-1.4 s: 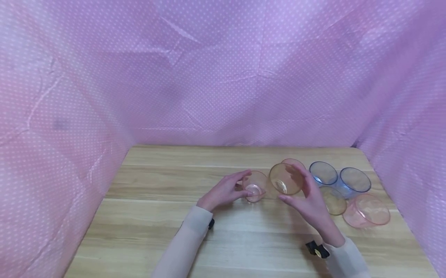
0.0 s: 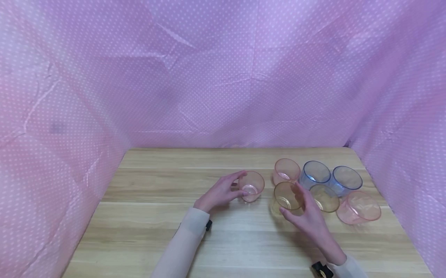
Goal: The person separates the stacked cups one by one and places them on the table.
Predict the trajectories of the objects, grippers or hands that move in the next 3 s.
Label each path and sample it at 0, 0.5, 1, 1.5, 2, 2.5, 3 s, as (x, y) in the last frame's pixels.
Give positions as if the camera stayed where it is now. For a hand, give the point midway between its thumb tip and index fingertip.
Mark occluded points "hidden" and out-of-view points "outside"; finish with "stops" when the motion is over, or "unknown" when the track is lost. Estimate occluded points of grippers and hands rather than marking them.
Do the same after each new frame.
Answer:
clear pink plastic cup: (251, 187) (251, 187) (251, 187) (251, 187) (251, 187) (250, 186) (256, 174)
left hand: (246, 183) (246, 184) (246, 184) (246, 184) (236, 173) (217, 175) (214, 177)
right hand: (287, 197) (287, 197) (290, 198) (292, 195) (265, 185) (248, 182) (253, 170)

